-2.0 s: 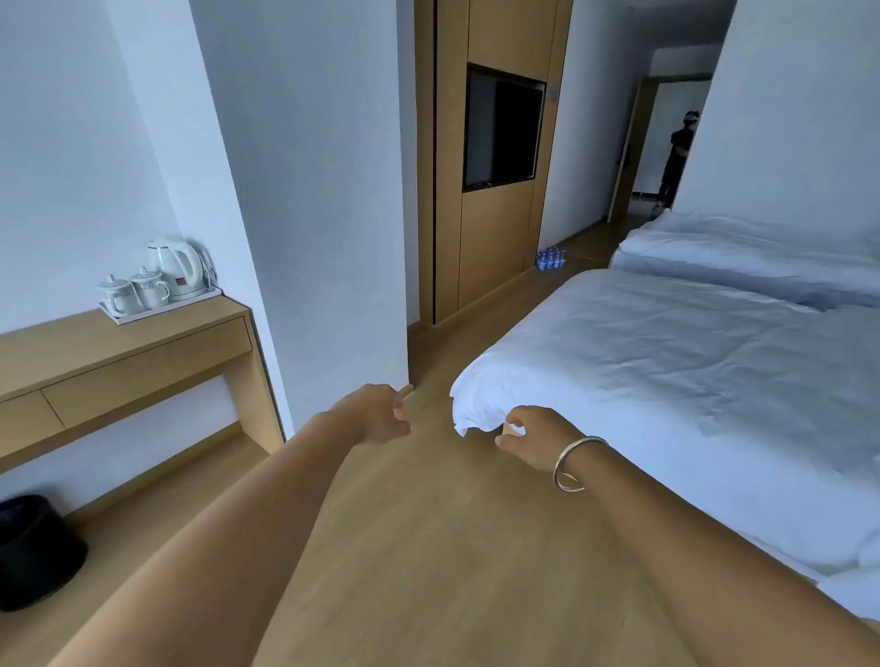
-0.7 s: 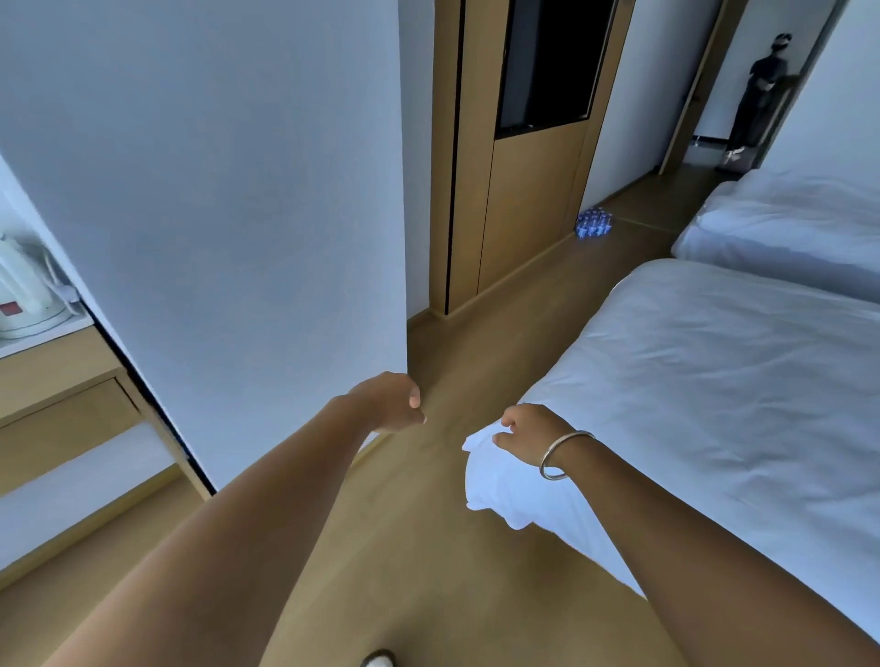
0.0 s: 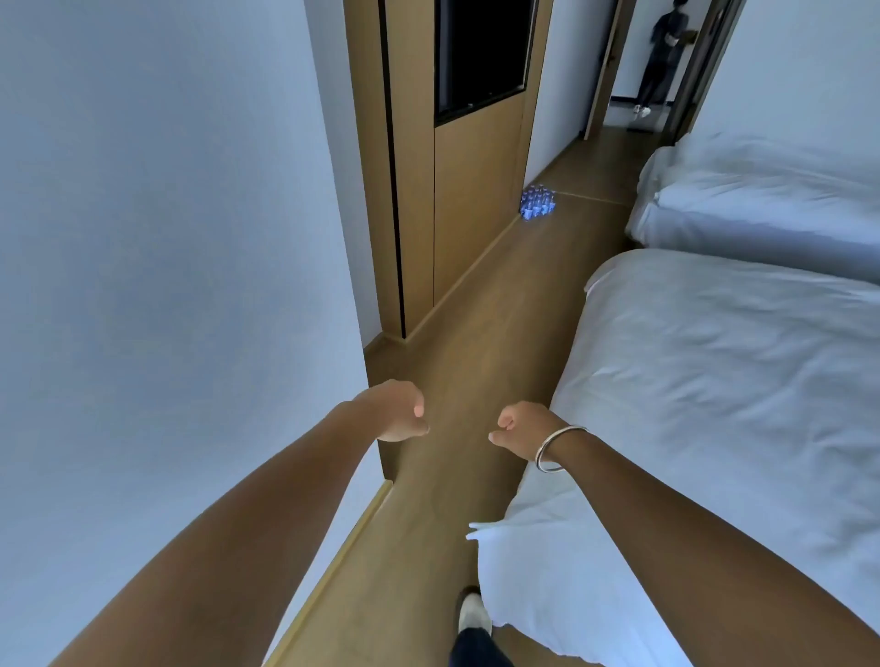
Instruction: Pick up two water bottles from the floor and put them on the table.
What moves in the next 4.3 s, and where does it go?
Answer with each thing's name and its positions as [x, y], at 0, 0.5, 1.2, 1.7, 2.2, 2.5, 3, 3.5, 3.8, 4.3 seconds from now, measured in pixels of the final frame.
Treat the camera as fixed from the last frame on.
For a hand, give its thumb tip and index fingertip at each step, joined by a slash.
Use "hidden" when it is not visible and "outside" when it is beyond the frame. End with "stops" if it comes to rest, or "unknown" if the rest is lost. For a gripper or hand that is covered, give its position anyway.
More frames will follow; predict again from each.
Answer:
left hand: [426, 422]/[419, 411] [467, 273]/[458, 276] [482, 196]/[477, 199] [516, 178]/[511, 182] [550, 159]/[545, 163] [552, 154]/[547, 157] [553, 138]/[549, 140] [570, 131]/[565, 134] [570, 130]/[568, 131] [560, 125]/[559, 125]
right hand: [492, 430]/[502, 430] [507, 279]/[515, 287] [510, 213]/[515, 216] [536, 189]/[540, 193] [569, 167]/[572, 171] [570, 159]/[572, 163] [571, 143]/[573, 147] [583, 136]/[585, 140] [585, 134]/[586, 137] [573, 131]/[574, 135]

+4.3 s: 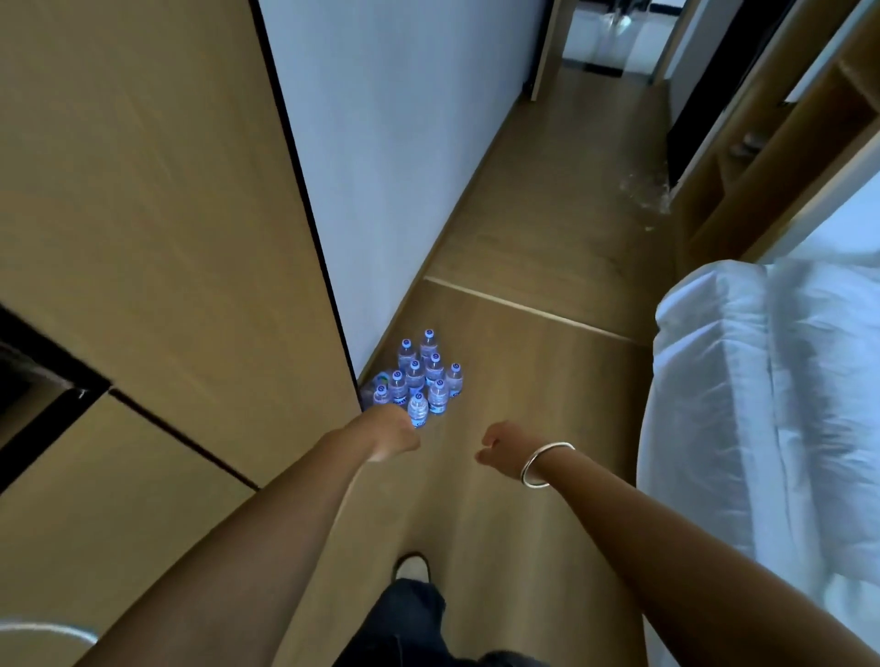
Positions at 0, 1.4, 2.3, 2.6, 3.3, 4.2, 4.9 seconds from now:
small water bottle with blue cap: [393, 428] [393, 428] [394, 427] [406, 431] [417, 389] outside hidden
small water bottle with blue cap: [418, 408] [418, 408] [416, 409] [425, 417] [438, 365] outside hidden
left hand: [414, 438]/[405, 444] [415, 418]/[399, 425] [401, 420]/[386, 419] [412, 427]/[399, 419] [428, 383]/[407, 376] outside unknown
right hand: [476, 453]/[485, 442] [430, 405]/[431, 398] [413, 409]/[411, 395] [426, 411]/[422, 402] [438, 359]/[431, 349] outside unknown

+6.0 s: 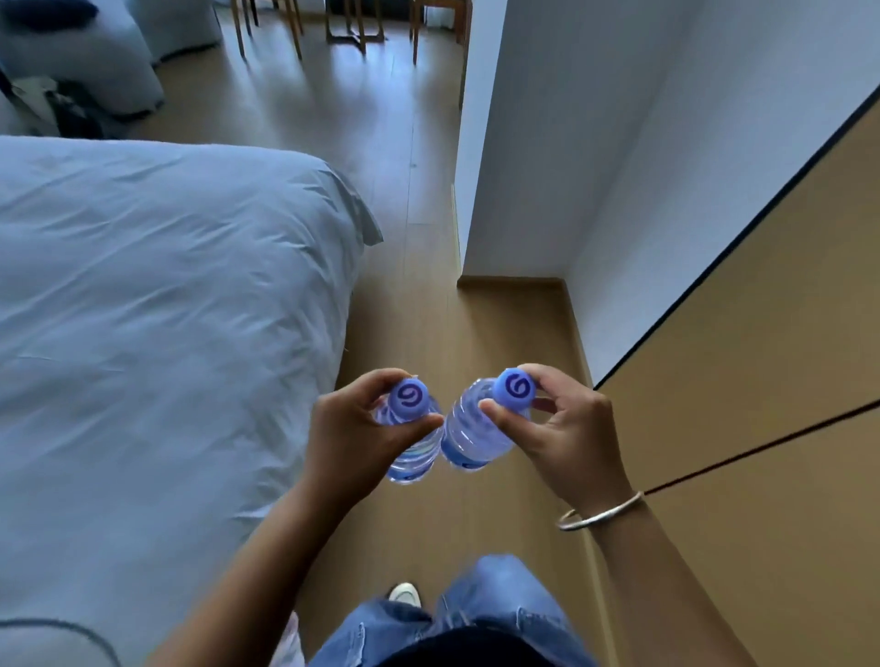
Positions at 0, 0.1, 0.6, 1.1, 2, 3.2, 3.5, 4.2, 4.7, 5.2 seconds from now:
small water bottle with blue cap: [410, 433] [398, 377] [405, 167] [374, 71] outside outside outside outside outside outside
small water bottle with blue cap: [484, 422] [467, 369] [444, 173] [408, 89] [400, 6] outside outside outside outside outside
left hand: [437, 425]/[417, 390] [425, 372]/[407, 340] [423, 178]/[412, 160] [390, 71]/[379, 72] outside outside outside outside outside outside
right hand: [483, 401]/[499, 385] [467, 345]/[483, 333] [435, 163]/[446, 161] [401, 79]/[411, 80] outside/[403, 2] outside outside outside outside outside

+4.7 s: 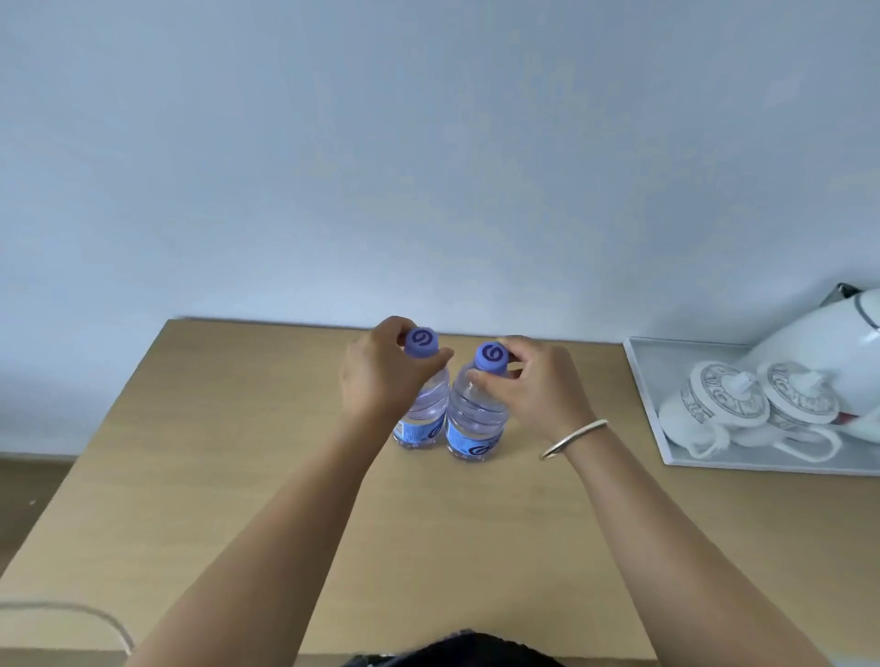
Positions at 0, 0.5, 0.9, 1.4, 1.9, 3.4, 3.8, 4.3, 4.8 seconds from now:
small water bottle with blue cap: [422, 395] [433, 318] [433, 326] [438, 343] hidden hidden hidden hidden hidden
small water bottle with blue cap: [478, 406] [478, 325] [482, 335] [492, 350] hidden hidden hidden hidden hidden
left hand: [447, 351]/[420, 344] [457, 275]/[430, 271] [458, 301]/[428, 278] [584, 473]/[575, 436] outside outside outside outside outside
right hand: [468, 372]/[485, 368] [482, 296]/[496, 298] [485, 314]/[498, 291] [646, 504]/[648, 482] outside outside outside outside outside

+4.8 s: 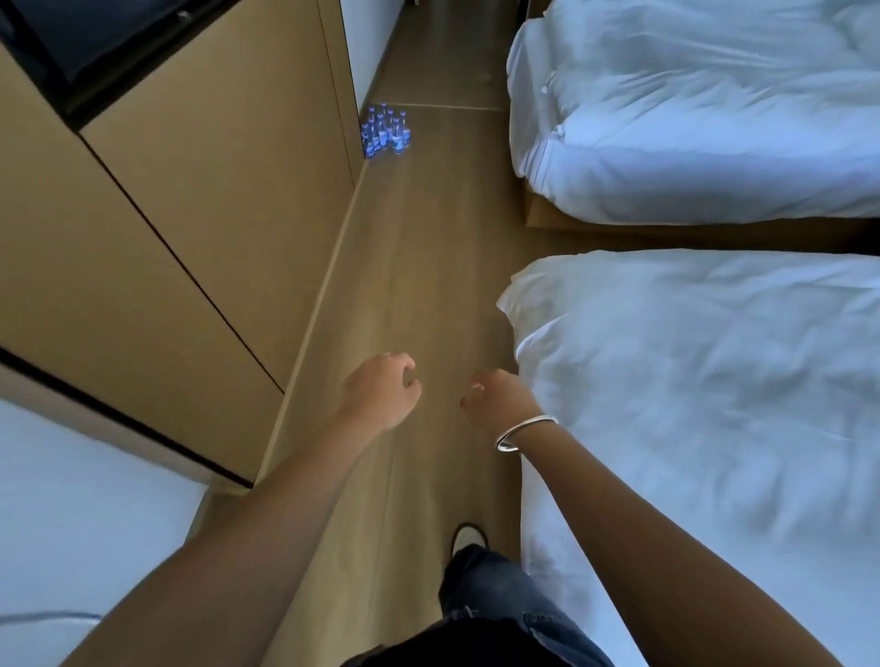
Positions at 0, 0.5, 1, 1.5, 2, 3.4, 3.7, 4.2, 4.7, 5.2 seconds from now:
left hand: [413, 375]/[409, 359] [425, 230]/[422, 226] [393, 130]/[392, 130] [401, 83]/[399, 83] [411, 40]/[409, 42] [400, 27]/[393, 33] [396, 51]/[389, 57] [402, 125]/[386, 131] [405, 135]/[391, 136] [402, 119]/[392, 123]
right hand: [465, 397]/[468, 389] [469, 241]/[471, 242] [427, 143]/[431, 146] [429, 87]/[432, 91] [437, 38]/[439, 42] [422, 18]/[423, 24] [417, 41]/[418, 46] [410, 114]/[411, 114] [406, 130]/[400, 126] [405, 113]/[402, 112]

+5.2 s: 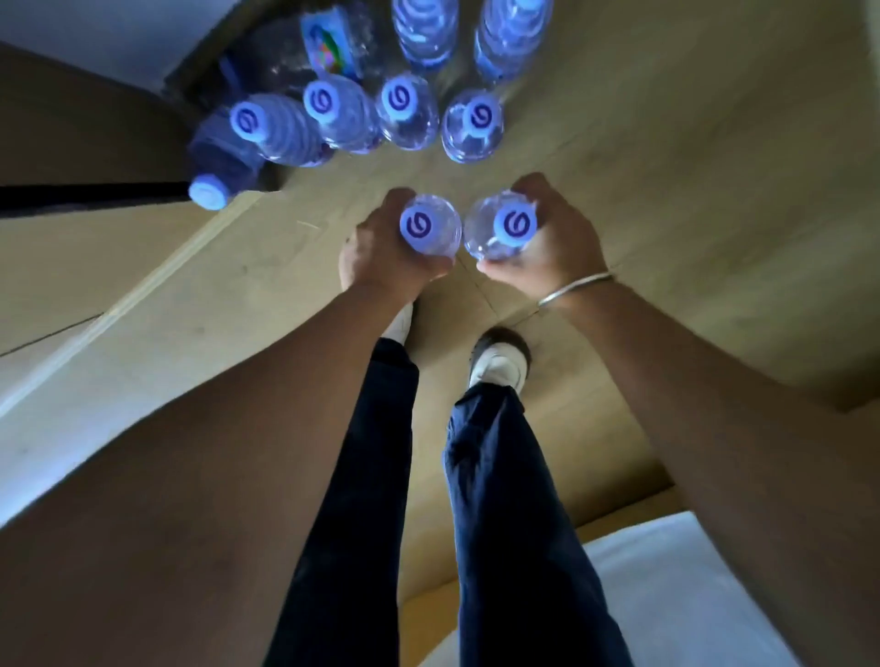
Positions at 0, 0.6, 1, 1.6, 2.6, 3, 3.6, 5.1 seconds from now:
small water bottle with blue cap: [430, 227] hidden hidden hidden outside outside outside outside
small water bottle with blue cap: [498, 227] hidden hidden hidden outside outside outside outside

